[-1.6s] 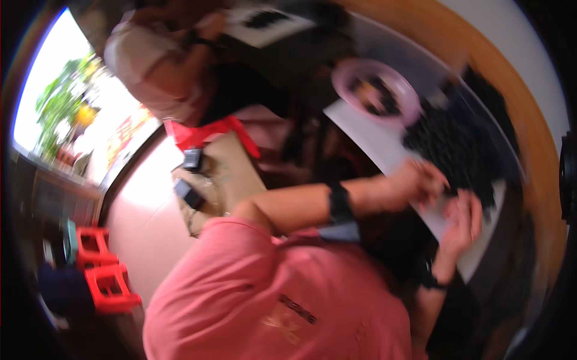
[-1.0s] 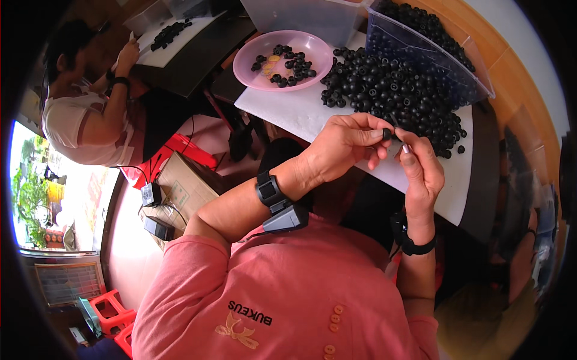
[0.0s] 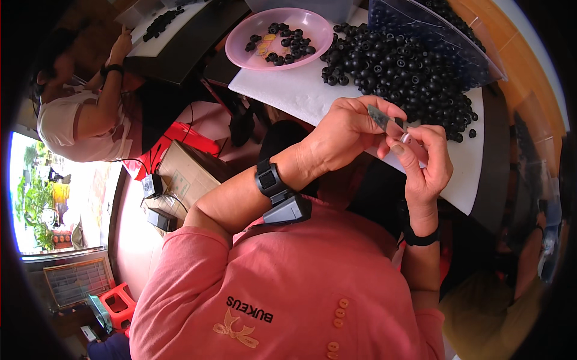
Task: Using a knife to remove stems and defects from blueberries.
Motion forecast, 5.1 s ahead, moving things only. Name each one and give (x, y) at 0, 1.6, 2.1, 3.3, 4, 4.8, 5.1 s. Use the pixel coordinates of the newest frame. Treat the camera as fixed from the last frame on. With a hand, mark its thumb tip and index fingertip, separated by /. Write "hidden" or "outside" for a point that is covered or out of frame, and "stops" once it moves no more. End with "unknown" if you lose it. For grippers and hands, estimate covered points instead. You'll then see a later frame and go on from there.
small knife with pale handle: (397, 132) (416, 163) (440, 124) (450, 127) (433, 119) (429, 121) (429, 122)
small black berry-like piece: (398, 123) (407, 147) (359, 69) hidden hidden hidden hidden
left hand: (386, 123)/(399, 114) (403, 139)/(411, 136) (353, 73)/(354, 67) (373, 115)/(373, 111) (362, 115)/(369, 107) (370, 117)/(375, 108) (373, 118)/(379, 112)
right hand: (397, 139)/(411, 133) (405, 147)/(415, 137) (422, 132)/(436, 125) (444, 137)/(445, 125) (431, 129)/(432, 126) (426, 129)/(429, 125) (425, 130)/(429, 126)

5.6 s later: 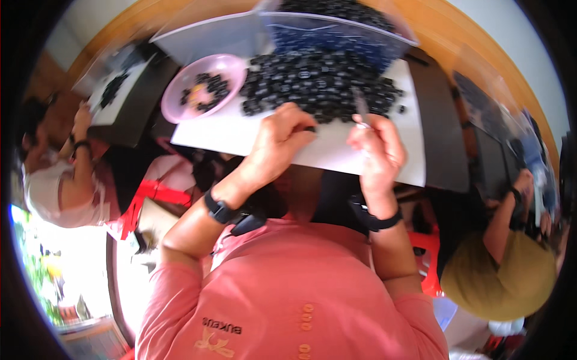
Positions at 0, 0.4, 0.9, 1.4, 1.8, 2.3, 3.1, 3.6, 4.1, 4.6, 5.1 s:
small knife with pale handle: (363, 119) (336, 117) (323, 122) (321, 122) (320, 123) (355, 114) (362, 113) (366, 115) (365, 118) (362, 118) (329, 125)
small black berry-like piece: (311, 130) (310, 125) (310, 122) (310, 124) (309, 126) (308, 120) (217, 83) hidden hidden hidden hidden
small black berry-like piece: hidden hidden hidden hidden hidden hidden hidden hidden (305, 118) (286, 132) (304, 137)
left hand: (308, 135)/(310, 127) (302, 122)/(310, 121) (301, 119)/(309, 121) (302, 121)/(309, 126) (302, 119)/(306, 127) (298, 117)/(310, 120) (222, 83)/(219, 78) (315, 99)/(321, 91) (299, 121)/(303, 112) (286, 136)/(282, 130) (301, 141)/(298, 138)
right hand: (359, 130)/(358, 120) (337, 120)/(333, 119) (325, 121)/(325, 125) (324, 120)/(324, 127) (323, 121)/(322, 128) (359, 108)/(346, 110) (372, 107)/(355, 110) (375, 109)/(357, 110) (374, 112)/(356, 111) (371, 109)/(353, 111) (321, 144)/(326, 130)

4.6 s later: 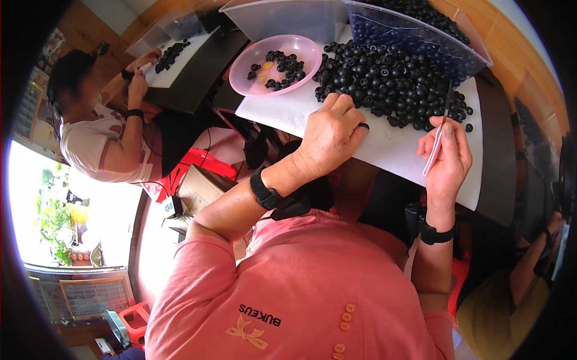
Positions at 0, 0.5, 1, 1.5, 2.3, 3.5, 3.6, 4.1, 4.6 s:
small knife with pale handle: (440, 130) (409, 130) (415, 131) (417, 124) (404, 129) (416, 137) (394, 131) (381, 129) (374, 131)
small black berry-like piece: (363, 127) (383, 136) (401, 143) (394, 129) hidden (400, 130) (384, 132) (362, 117) (356, 120)
left hand: (362, 131)/(360, 123) (379, 140)/(376, 135) (395, 136)/(400, 139) (389, 126)/(394, 132) unknown
right hand: (450, 124)/(433, 121) (398, 147)/(405, 134) (400, 150)/(409, 140) (421, 124)/(413, 132) (410, 126)/(405, 135) (409, 139)/(411, 135) (392, 137)/(395, 133) (388, 130)/(393, 126) (376, 136)/(386, 115)

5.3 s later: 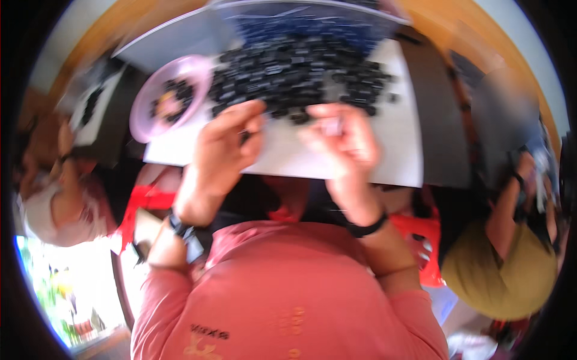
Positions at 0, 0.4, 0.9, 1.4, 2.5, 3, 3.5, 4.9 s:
small knife with pale handle: (333, 117) (372, 120) (355, 128) (313, 138) (298, 133) (291, 139) (371, 110) (376, 118)
small black berry-like piece: (244, 138) hidden hidden hidden hidden hidden (274, 164) hidden
small black berry-like piece: hidden hidden (299, 128) (295, 151) (287, 142) (283, 144) (292, 138) hidden
left hand: (240, 106)/(258, 108) (282, 136)/(280, 126) (296, 135)/(294, 125) (285, 151)/(294, 148) (279, 140)/(286, 142) (277, 138)/(286, 138) (283, 135)/(297, 139) (256, 112)/(249, 104)
right hand: (307, 132)/(321, 111) (348, 120)/(355, 106) (328, 136)/(336, 116) (297, 159)/(302, 144) (302, 131)/(303, 137) (294, 144)/(299, 144) (383, 99)/(366, 100) (348, 126)/(357, 117)

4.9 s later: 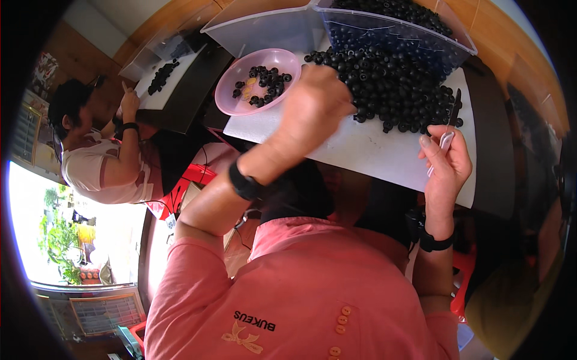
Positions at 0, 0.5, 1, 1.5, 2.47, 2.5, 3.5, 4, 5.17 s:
small knife with pale handle: (447, 135) (446, 135) (416, 133) (397, 126) (387, 131) (387, 131) (404, 138) (400, 153) (438, 144)
small black berry-like piece: hidden hidden (390, 138) (380, 134) (378, 135) (378, 135) (385, 134) (385, 138) hidden
left hand: (347, 109)/(343, 100) (377, 128)/(376, 124) (387, 143)/(388, 138) (373, 130)/(380, 134) (370, 132)/(375, 135) (371, 133)/(376, 136) (378, 131)/(386, 133) (379, 133)/(392, 131) (370, 130)/(367, 126)
right hand: (423, 137)/(432, 131) (419, 142)/(429, 134) (403, 151)/(408, 138) (387, 139)/(393, 128) (392, 129)/(390, 140) (392, 129)/(390, 140) (407, 133)/(399, 145) (386, 147)/(395, 134) (417, 143)/(428, 129)

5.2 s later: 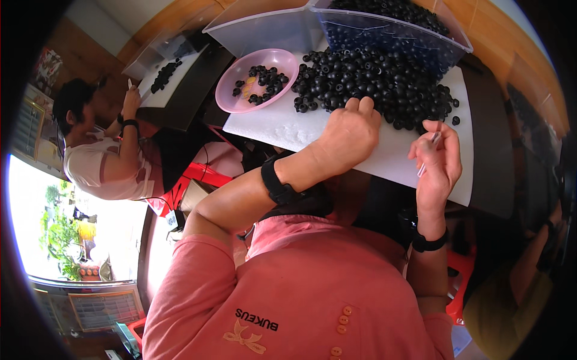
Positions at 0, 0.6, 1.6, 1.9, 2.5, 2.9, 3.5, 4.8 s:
small knife with pale handle: (435, 141) (400, 129) (382, 129) (377, 132) (379, 133) (373, 141) (430, 135) (385, 131)
small black berry-like piece: hidden (383, 135) (370, 131) (368, 132) (370, 127) (366, 125) (279, 75) hidden
small black berry-like piece: hidden hidden hidden hidden hidden hidden (354, 130) (371, 135)
left hand: (367, 128)/(365, 124) (377, 130)/(385, 135) (361, 124)/(368, 132) (360, 124)/(370, 135) (363, 123)/(372, 132) (362, 128)/(369, 126) (275, 77)/(275, 67) (365, 133)/(371, 132)
right hand: (413, 140)/(424, 127) (382, 144)/(391, 134) (387, 125)/(385, 138) (381, 130)/(382, 142) (372, 141)/(377, 120) (361, 152)/(372, 116) (418, 134)/(418, 122) (388, 134)/(387, 135)

